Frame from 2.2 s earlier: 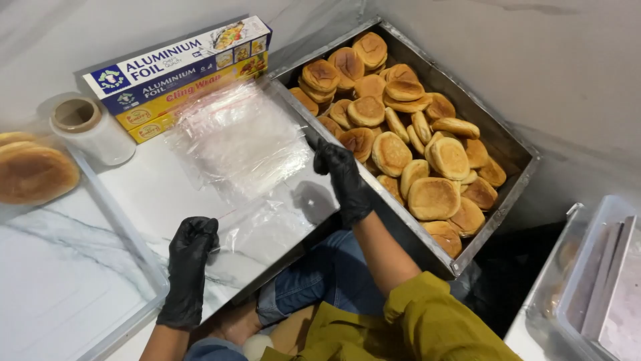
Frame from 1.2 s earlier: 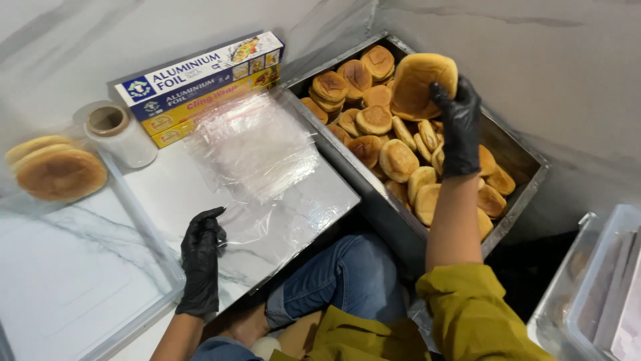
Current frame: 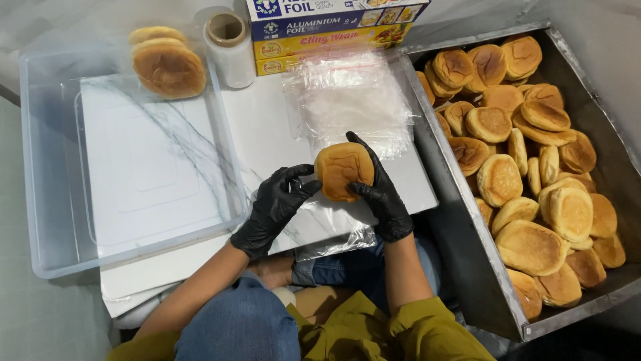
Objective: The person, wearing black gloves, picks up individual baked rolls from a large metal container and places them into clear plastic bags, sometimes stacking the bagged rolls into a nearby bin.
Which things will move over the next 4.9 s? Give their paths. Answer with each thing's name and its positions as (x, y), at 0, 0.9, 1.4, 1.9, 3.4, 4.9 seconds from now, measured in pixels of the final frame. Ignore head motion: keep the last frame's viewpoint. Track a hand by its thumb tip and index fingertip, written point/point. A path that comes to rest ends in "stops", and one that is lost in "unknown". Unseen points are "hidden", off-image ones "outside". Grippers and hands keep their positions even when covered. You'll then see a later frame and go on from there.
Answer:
golden baked roll: (344, 170) (327, 182) stops
clear plastic bag: (330, 223) (325, 228) (326, 228) (323, 229) (318, 235) (318, 235)
left hand: (322, 184)/(312, 168) (325, 189)/(307, 188) (324, 192)/(305, 191) (318, 185)/(303, 190) (334, 202)/(323, 194) (325, 207)/(314, 192)
right hand: (340, 180)/(357, 132) (330, 183)/(334, 145) (322, 173)/(327, 145) (344, 162)/(346, 137) (335, 179)/(340, 173) (327, 188)/(345, 159)

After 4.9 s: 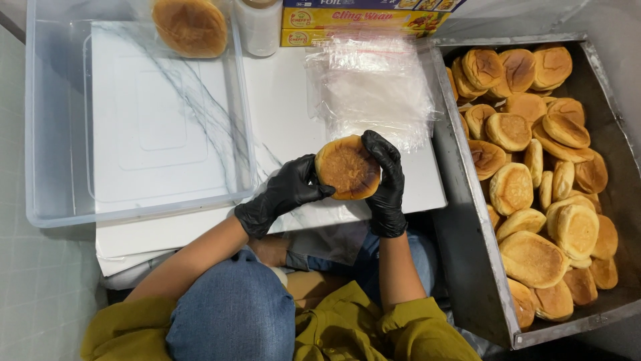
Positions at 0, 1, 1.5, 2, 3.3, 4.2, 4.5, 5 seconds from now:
golden baked roll: (348, 167) (385, 137) (366, 155) (356, 159) (332, 203) (339, 183) (347, 187) (341, 194)
clear plastic bag: (329, 219) (342, 204) (345, 199) (343, 202) (330, 214) (335, 202) stops
left hand: (340, 191)/(330, 174) (339, 177)/(334, 163) (337, 174)/(333, 170) (331, 171)/(328, 170) (331, 162)/(321, 164) (323, 160)/(327, 147) (328, 174)/(337, 171) (338, 159)/(350, 154)
right hand: (344, 172)/(368, 144) (381, 146)/(402, 128) (383, 150)/(401, 121) (367, 177)/(375, 139) (338, 203)/(338, 172) (353, 179)/(362, 159) (360, 179)/(370, 160) (357, 178)/(361, 168)

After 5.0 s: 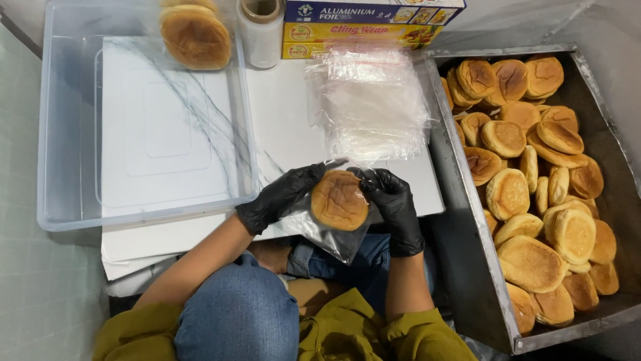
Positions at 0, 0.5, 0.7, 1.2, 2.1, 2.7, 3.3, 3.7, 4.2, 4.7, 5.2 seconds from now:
golden baked roll: (340, 200) (337, 194) (332, 187) (329, 197) (329, 196) (342, 175) (355, 187) (339, 177) (360, 167) (341, 181) (343, 181)
clear plastic bag: (335, 211) (335, 204) (332, 192) (334, 191) (338, 181) (349, 163) (357, 173) (344, 166) (363, 154) (344, 168) (345, 170)
left hand: (336, 165)/(347, 160) (335, 183)/(338, 159) (338, 178)/(335, 149) (342, 162)/(355, 155) (322, 156)/(344, 146) (326, 136)/(323, 131) (346, 193)/(346, 163) (335, 179)/(327, 154) (334, 186)/(328, 154) (334, 162)/(336, 149) (335, 156)/(336, 145)
right hand: (355, 183)/(359, 174) (354, 169)/(360, 164) (343, 191)/(354, 162) (350, 198)/(358, 180) (393, 157)/(420, 129) (379, 165)/(410, 140) (392, 164)/(415, 149) (384, 165)/(397, 141) (367, 168)/(377, 158) (346, 186)/(357, 168) (380, 157)/(368, 166)

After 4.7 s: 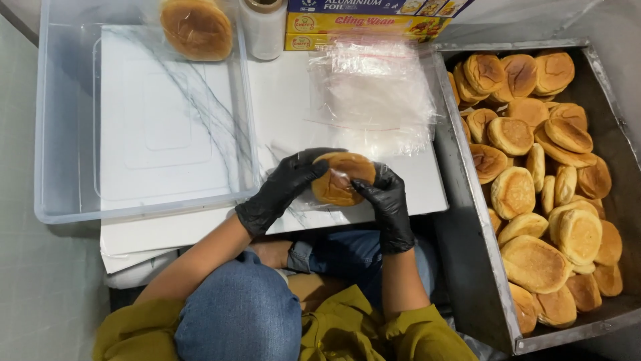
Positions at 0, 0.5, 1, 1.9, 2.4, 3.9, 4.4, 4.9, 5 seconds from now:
golden baked roll: (343, 178) (345, 178) (342, 185) (328, 163) (334, 175) (338, 186) (340, 186) (351, 156) (352, 149)
clear plastic bag: (347, 165) (348, 167) (344, 174) (320, 153) (330, 165) (338, 175) (344, 177) (356, 159) (355, 155)
left hand: (336, 159)/(339, 145) (338, 153)/(339, 142) (342, 180)/(339, 158) (319, 151)/(310, 136) (333, 157)/(327, 143) (327, 154)/(345, 148) (336, 164)/(341, 158) (335, 153)/(339, 148) (330, 151)/(338, 149)
right hand: (348, 183)/(360, 165) (384, 154)/(371, 164) (382, 156)/(370, 160) (354, 196)/(361, 158) (360, 178)/(360, 169) (350, 177)/(357, 169) (368, 154)/(374, 166) (392, 160)/(389, 156) (393, 156)/(387, 152)

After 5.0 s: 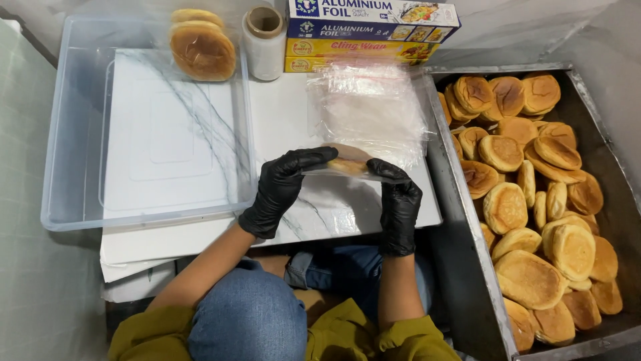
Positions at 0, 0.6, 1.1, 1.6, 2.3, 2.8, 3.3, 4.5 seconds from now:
golden baked roll: (347, 160) (344, 165) (343, 168) (342, 171) (342, 170) (341, 166) (346, 182) (374, 175)
clear plastic bag: (350, 166) (346, 170) (344, 171) (342, 173) (343, 172) (343, 164) (347, 181) (376, 175)
left hand: (325, 161)/(332, 159) (317, 170)/(323, 163) (315, 170)/(317, 168) (312, 164)/(308, 147) (335, 179)/(346, 164) (341, 182)/(327, 163) (346, 190)/(339, 179) (348, 193)/(340, 189)
right hand: (386, 168)/(381, 165) (375, 175)/(377, 175) (376, 170)/(378, 168) (377, 174)/(395, 157) (374, 173)/(386, 157) (395, 176)/(402, 153) (350, 180)/(353, 170) (385, 178)/(384, 166)

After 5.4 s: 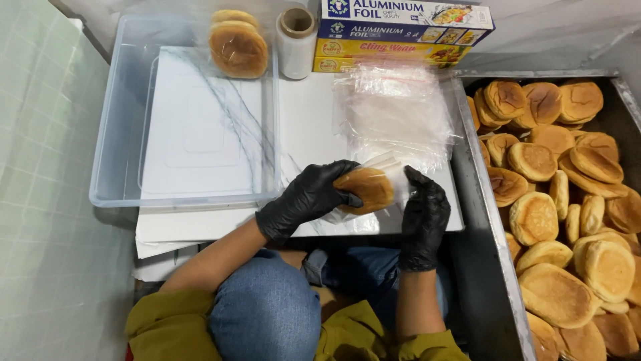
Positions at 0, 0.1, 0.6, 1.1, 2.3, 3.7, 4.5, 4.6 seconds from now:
golden baked roll: (364, 191) (359, 186) (210, 62) (237, 68) (236, 62) stops
clear plastic bag: (369, 187) (365, 182) (218, 62) (238, 68) stops
left hand: (365, 207)/(362, 169) (358, 201)/(358, 164) (198, 58)/(209, 34) (231, 62)/(236, 57) (251, 96)/(242, 88) (360, 196)/(367, 153) (361, 193)/(364, 150) (363, 180)/(359, 141)
right hand: (427, 179)/(423, 172) (441, 183)/(438, 175) (432, 176)/(413, 168) (414, 174)/(402, 167) (410, 169)/(400, 170) (411, 168)/(405, 165) (410, 115)/(449, 94) (424, 122)/(459, 101)

